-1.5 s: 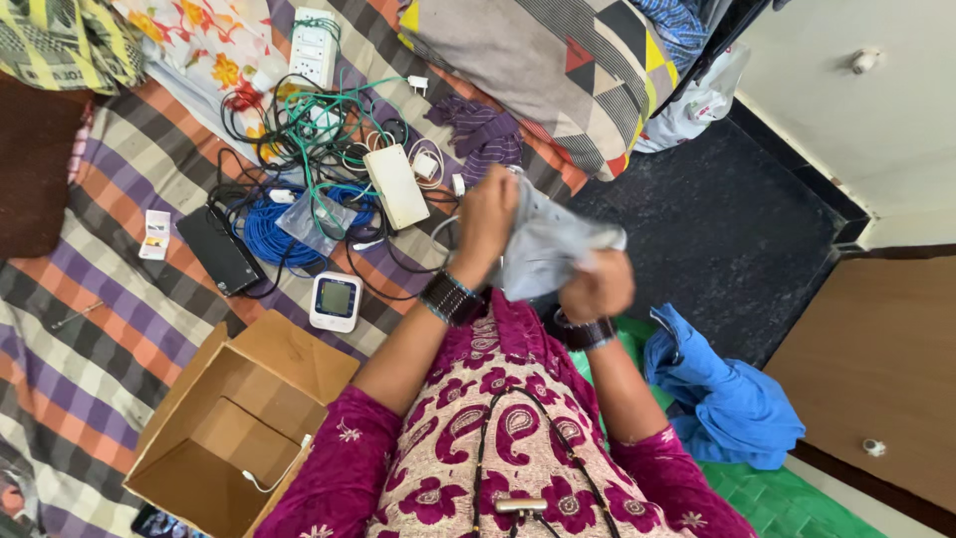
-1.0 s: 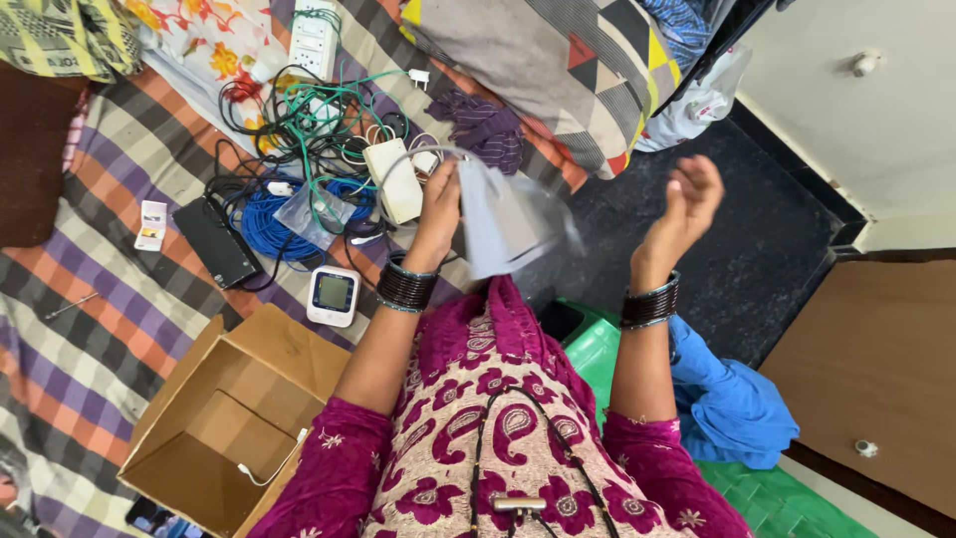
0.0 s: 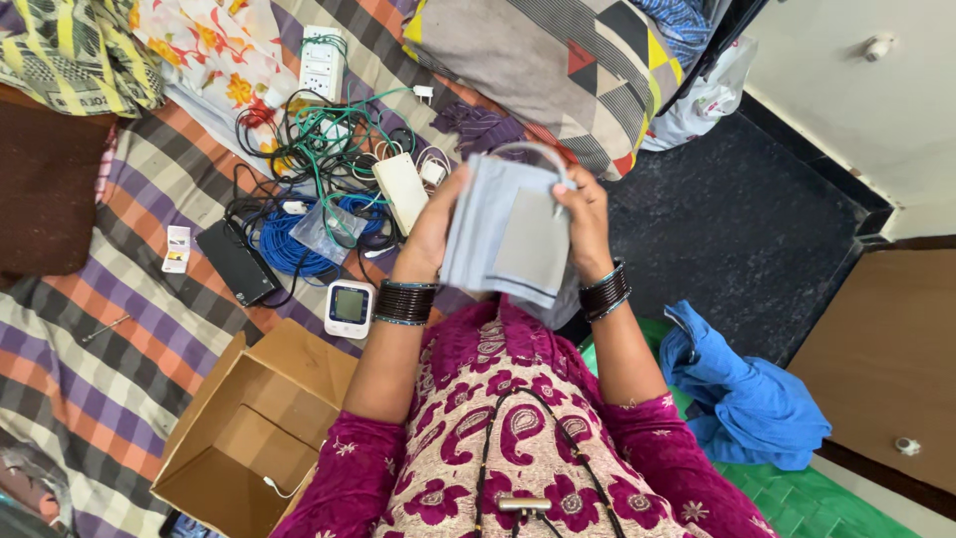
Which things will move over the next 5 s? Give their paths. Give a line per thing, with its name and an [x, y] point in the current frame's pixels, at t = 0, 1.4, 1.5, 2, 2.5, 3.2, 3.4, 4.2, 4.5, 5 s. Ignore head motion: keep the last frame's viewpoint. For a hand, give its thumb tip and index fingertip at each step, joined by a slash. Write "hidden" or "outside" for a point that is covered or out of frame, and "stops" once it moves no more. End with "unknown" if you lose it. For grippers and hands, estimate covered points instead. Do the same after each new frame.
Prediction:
grey blood pressure cuff with tube: [508, 232] [453, 175] [451, 168] [496, 155] [535, 163] [536, 173] [520, 169] [452, 166] [452, 171] [485, 129]
left hand: [462, 172]/[491, 165] [340, 116]/[350, 96] [347, 121]/[357, 100] [488, 148]/[492, 125] [506, 171]/[478, 134] [511, 183]/[530, 155] [491, 170]/[500, 148] [360, 102]/[379, 105] [367, 100]/[387, 96] [449, 117]/[455, 110]
right hand: [557, 188]/[554, 189] [565, 215]/[567, 212] [573, 213]/[578, 209] [492, 232]/[514, 174] [579, 176]/[569, 159] [573, 181]/[577, 163] [577, 170]/[585, 162] [529, 225]/[520, 226] [535, 244]/[530, 219] [497, 164]/[506, 147]

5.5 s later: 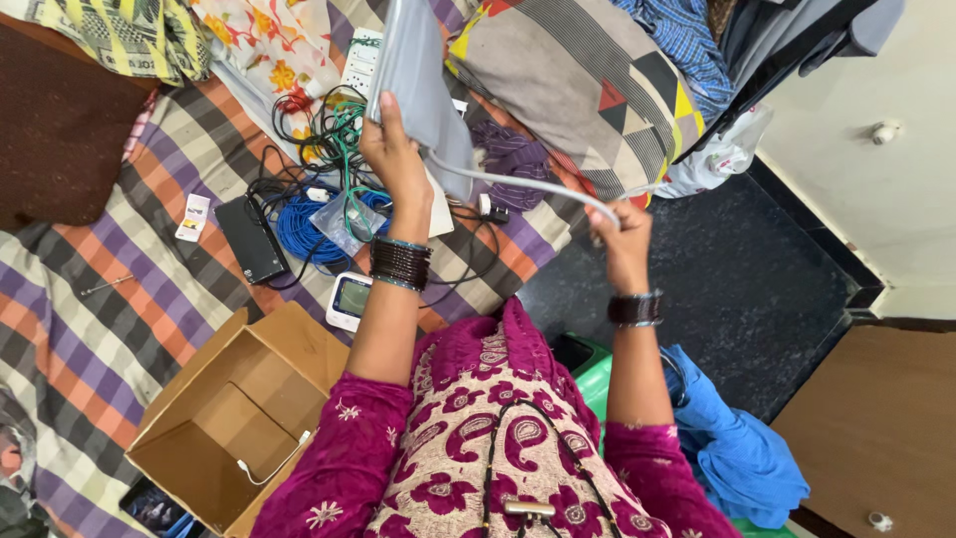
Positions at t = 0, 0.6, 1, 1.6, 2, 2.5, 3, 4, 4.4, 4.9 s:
grey blood pressure cuff with tube: [421, 97] [457, 90] [493, 152] [499, 160] [560, 171] [547, 178] [565, 212] [586, 237] [584, 250] [577, 236]
left hand: [385, 100]/[399, 93] [431, 125]/[436, 108] [435, 154]/[437, 132] [441, 141]/[451, 142] [475, 159]/[471, 130] [515, 198]/[522, 173] [540, 205]/[546, 197] [566, 233]/[564, 199] [558, 233]/[567, 208] [562, 220]/[570, 205]
right hand: [595, 213]/[591, 224] [506, 200]/[444, 205] [567, 201]/[545, 199] [598, 213]/[589, 216] [585, 219]/[590, 193] [524, 246]/[537, 207] [540, 217]/[599, 168] [605, 204]/[641, 174] [609, 207]/[623, 175] [608, 215]/[640, 190]

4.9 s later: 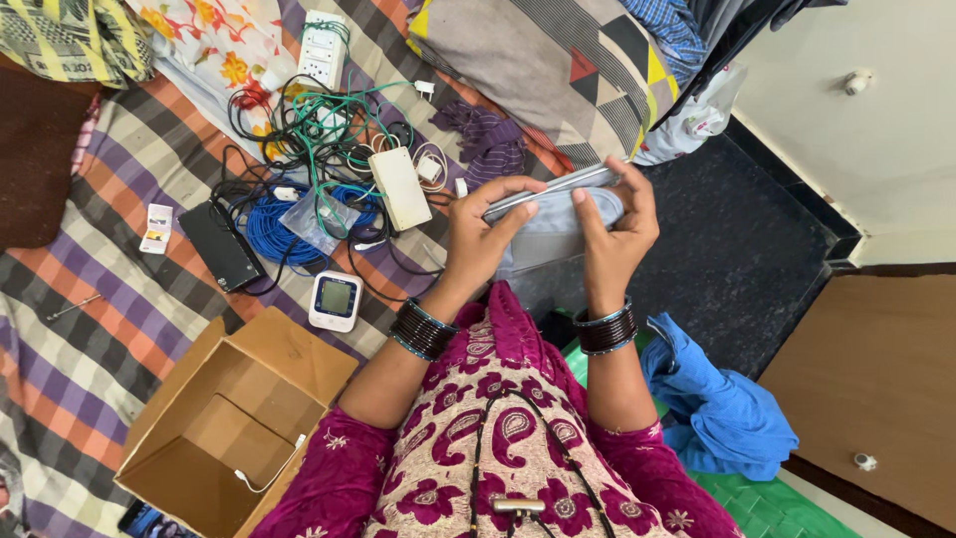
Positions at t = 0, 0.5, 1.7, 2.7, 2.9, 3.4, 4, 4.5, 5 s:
grey blood pressure cuff with tube: [550, 218] [545, 228] [543, 239] [548, 225] [549, 229] [546, 256] [549, 259] [551, 234] [551, 240]
left hand: [532, 204]/[539, 187] [536, 207]/[537, 196] [538, 239]/[540, 197] [535, 206]/[528, 198] [537, 210]/[528, 204] [539, 222]/[527, 216] [545, 231]/[536, 224] [531, 220]/[519, 215] [537, 220]/[528, 221]
right hand: [580, 193]/[610, 164] [572, 196]/[587, 178] [562, 214]/[576, 200] [566, 215]/[572, 213] [570, 214]/[580, 214] [568, 218]/[580, 220] [584, 215]/[575, 220] [576, 217]/[590, 216] [566, 223]/[595, 221]

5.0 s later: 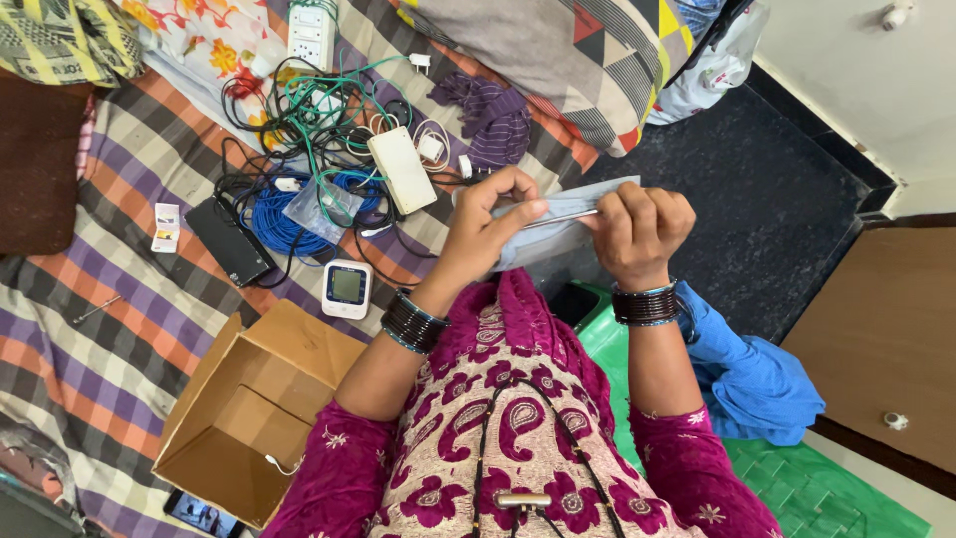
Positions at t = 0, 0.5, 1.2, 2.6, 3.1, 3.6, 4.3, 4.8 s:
grey blood pressure cuff with tube: [559, 224] [554, 239] [549, 243] [538, 222] [534, 233] [539, 225] [542, 225] [544, 211]
left hand: [543, 205]/[533, 206] [544, 206]/[533, 209] [551, 221]/[540, 215] [526, 205]/[516, 197] [518, 216]/[514, 203] [533, 205]/[516, 191] [526, 216]/[532, 205] [518, 190]/[514, 183]
right hand: [574, 204]/[605, 200] [565, 215]/[595, 213] [564, 215]/[594, 215] [554, 208]/[586, 215] [561, 208]/[571, 200] [571, 185]/[582, 184] [579, 175]/[587, 174] [578, 206]/[598, 167]

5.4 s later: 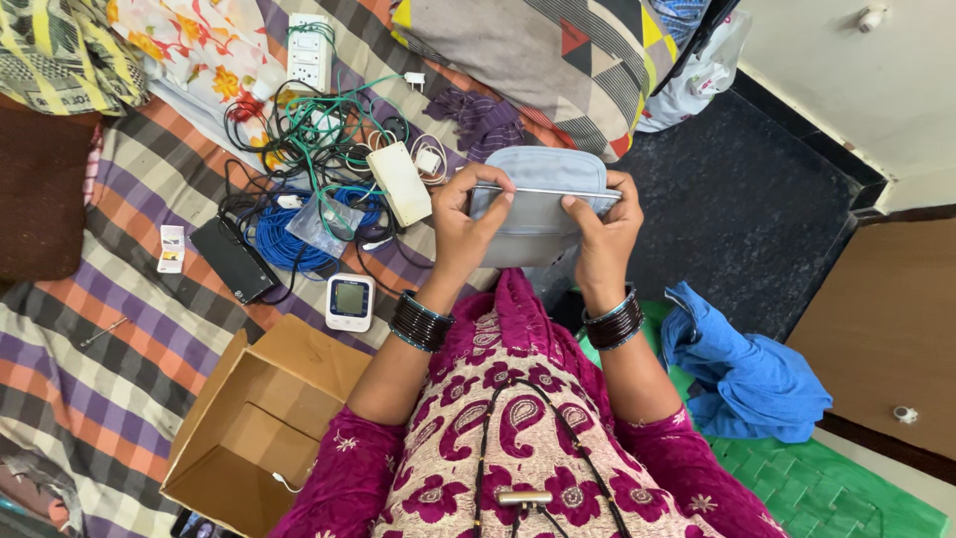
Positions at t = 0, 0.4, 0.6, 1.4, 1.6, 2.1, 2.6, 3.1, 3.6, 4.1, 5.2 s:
grey blood pressure cuff with tube: [541, 206] [541, 208] [542, 207] [535, 209] [535, 209] [534, 210] [540, 204] [544, 204] [547, 190] [538, 181] [544, 191]
left hand: [507, 194]/[506, 189] [511, 194]/[509, 186] [523, 200]/[512, 187] [522, 206]/[506, 201] [519, 206]/[504, 201] [514, 208]/[507, 205] [519, 209]/[492, 149] [519, 219]/[513, 165] [519, 203]/[519, 190] [507, 185]/[506, 175] [519, 192]/[511, 183]
right hand: [567, 198]/[590, 181] [569, 202]/[604, 189] [568, 201]/[616, 185] [564, 202]/[577, 195] [568, 203]/[576, 194] [570, 200]/[577, 191] [582, 177]/[589, 167] [589, 160]/[585, 150] [588, 140]/[590, 128] [557, 193]/[573, 165] [556, 205]/[580, 179]

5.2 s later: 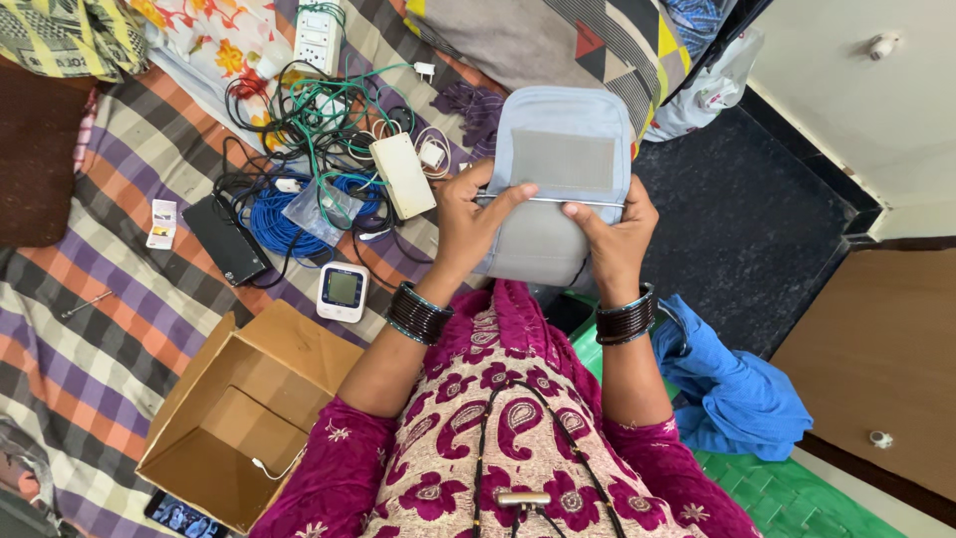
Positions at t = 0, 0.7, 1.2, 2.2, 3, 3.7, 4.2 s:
grey blood pressure cuff with tube: [556, 188] [559, 188] [550, 210] [549, 203] [550, 209] [544, 202] [553, 207]
left hand: [531, 187]/[524, 177] [529, 192]/[516, 159] [524, 189]/[512, 182] [525, 200]/[523, 155] [523, 193]/[530, 173] [521, 201]/[532, 159] [528, 222]/[542, 158]
right hand: [566, 203]/[592, 178] [589, 197]/[622, 168] [588, 199]/[609, 193] [581, 207]/[596, 189] [589, 203]/[593, 186] [579, 206]/[599, 164] [601, 188]/[621, 164]

